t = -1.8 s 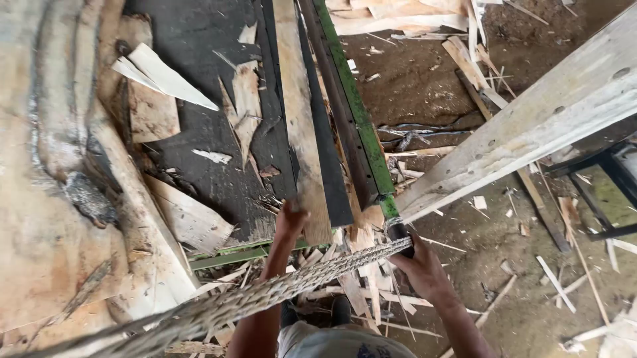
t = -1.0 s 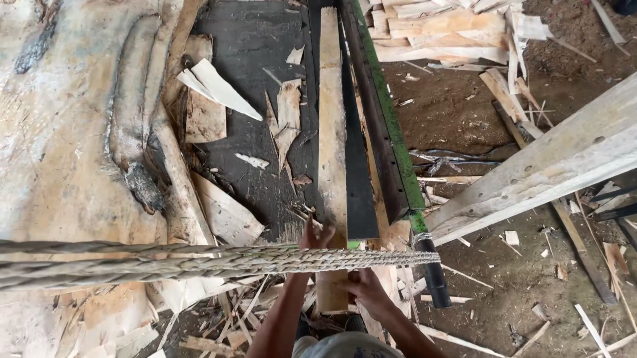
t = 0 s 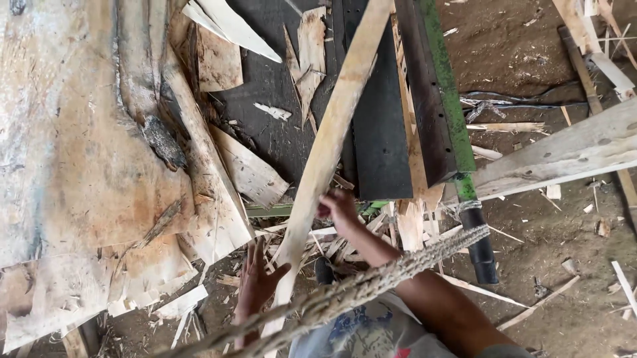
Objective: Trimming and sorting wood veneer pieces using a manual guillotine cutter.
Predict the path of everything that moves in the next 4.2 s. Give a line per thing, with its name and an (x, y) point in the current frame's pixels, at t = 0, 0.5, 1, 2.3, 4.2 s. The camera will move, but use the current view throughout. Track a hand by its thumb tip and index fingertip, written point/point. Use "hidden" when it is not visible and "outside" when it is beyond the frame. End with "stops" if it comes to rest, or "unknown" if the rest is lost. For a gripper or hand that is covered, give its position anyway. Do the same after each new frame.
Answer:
long narrow veneer strip: (320, 164) (278, 180) (233, 188) (263, 151) (351, 120)
green guillotine blade arm with handle: (438, 94) (438, 94) (438, 94) (437, 99) (417, 70)
left hand: (291, 265)/(264, 236) (212, 248)/(222, 232) (19, 255)/(44, 237) (263, 159)/(244, 159) (347, 153)/(346, 148)
right hand: (320, 196)/(318, 199) (273, 228)/(270, 225) (340, 169)/(335, 172) (454, 224)/(464, 205) (382, 278)/(384, 265)

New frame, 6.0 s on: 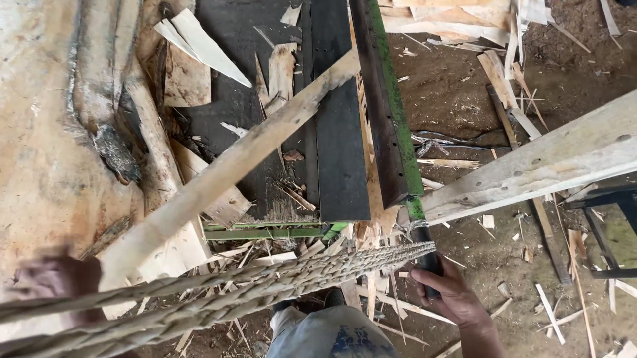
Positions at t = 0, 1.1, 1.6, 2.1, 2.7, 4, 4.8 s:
long narrow veneer strip: (214, 179) (196, 166) (201, 152) (235, 150) (178, 173) outside hidden
green guillotine blade arm with handle: (386, 109) (392, 117) (387, 123) (396, 122) (383, 131) hidden (402, 130)
left hand: (51, 264)/(37, 240) (158, 195)/(154, 197) (157, 170)/(157, 167) (227, 159)/(222, 158) (214, 181)/(202, 180) (42, 326)/(67, 307) (313, 243)/(311, 235)
right hand: (421, 273)/(415, 262) (418, 267)/(425, 247) (414, 261)/(418, 240) (422, 256)/(425, 234) (413, 268)/(413, 256) (62, 298)/(80, 244) (351, 291)/(349, 283)

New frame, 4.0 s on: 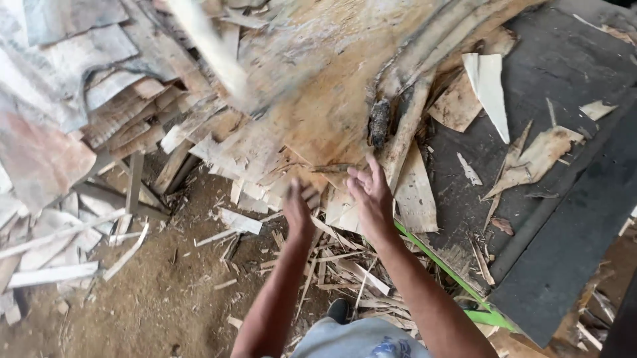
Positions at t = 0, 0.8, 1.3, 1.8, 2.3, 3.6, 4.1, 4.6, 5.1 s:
green guillotine blade arm with handle: hidden outside outside outside outside outside outside (621, 287) outside
small squarish veneer piece: outside outside outside outside outside (508, 259) (523, 262) (514, 256) (533, 255)
left hand: (300, 183)/(307, 183) (461, 301)/(461, 293) (453, 317)/(451, 313) (362, 334)/(359, 327) (449, 322)/(447, 317) (493, 230)/(490, 229) (523, 233)/(516, 231) (509, 232)/(502, 229) (511, 252)/(500, 250)
right hand: (354, 182)/(373, 160) outside (483, 355)/outside (497, 354)/(495, 354) outside outside outside outside outside

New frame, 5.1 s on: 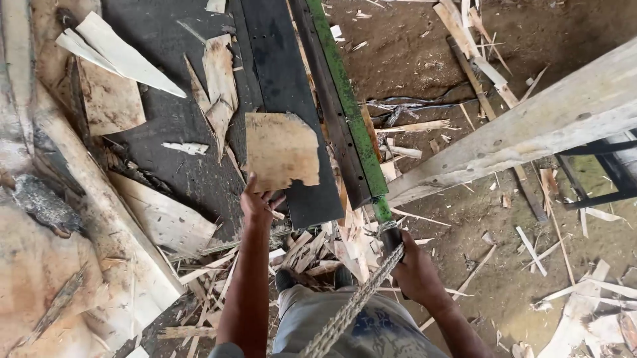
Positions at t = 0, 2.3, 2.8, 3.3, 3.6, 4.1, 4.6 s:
green guillotine blade arm with handle: (340, 109) hidden (317, 61) (307, 47) stops
dark bark chunk: (47, 205) (47, 205) (47, 205) (47, 205) (47, 205) (47, 205) (46, 232)
left hand: (259, 178)/(258, 179) (224, 291)/(226, 278) unknown

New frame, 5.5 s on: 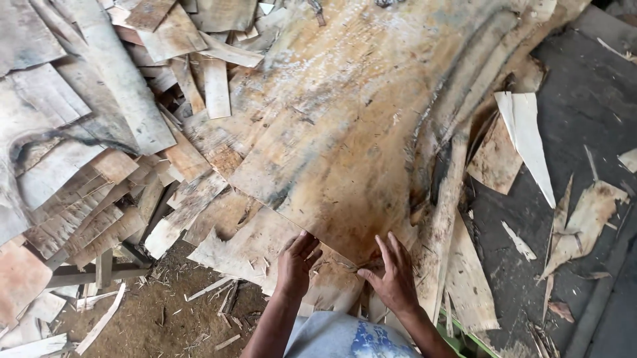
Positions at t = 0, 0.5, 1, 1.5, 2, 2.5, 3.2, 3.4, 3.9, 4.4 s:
large stained veneer sheet: (368, 119) (368, 119) (368, 119) (368, 119) (327, 177) (347, 125) (366, 115) (379, 112) (480, 109) (566, 183)
left hand: (302, 233)/(309, 232) (258, 197)/(239, 187) (251, 182)/(220, 174) (239, 185)/(215, 174) (233, 178)/(229, 173) (241, 155)/(235, 153) (245, 143)/(243, 139) (264, 140)/(260, 131) (431, 170)/(434, 171) outside
right hand: (361, 268)/(379, 236) (361, 277)/(371, 242) (367, 282)/(369, 246) (368, 280)/(369, 244) (368, 273)/(373, 240) (360, 264)/(371, 232) (351, 257)/(375, 224) (352, 261)/(380, 228) (370, 263)/(400, 238) unknown

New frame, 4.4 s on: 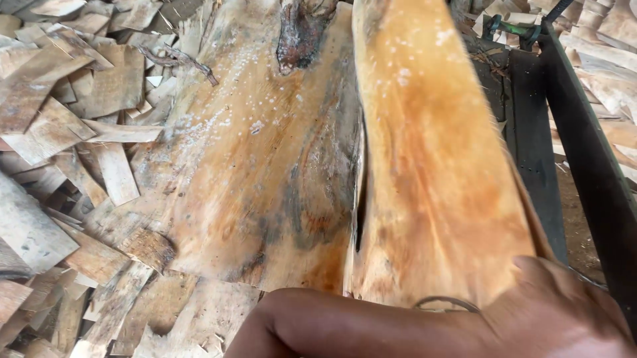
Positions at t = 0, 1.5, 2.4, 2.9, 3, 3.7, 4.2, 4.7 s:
large stained veneer sheet: (438, 159) (458, 226) (463, 221) (463, 209) (457, 202) (464, 206) (458, 202) (455, 203)
long dark bark strip: hidden (413, 196) (406, 194) (448, 243) (505, 215) (591, 303) stops
left hand: (568, 325)/(555, 322) (358, 316)/(348, 281) (357, 307)/(354, 291) (360, 309)/(360, 297) (362, 307)/(362, 296) (374, 300)/(374, 295) (373, 280)/(371, 281) (362, 246)/(364, 249)

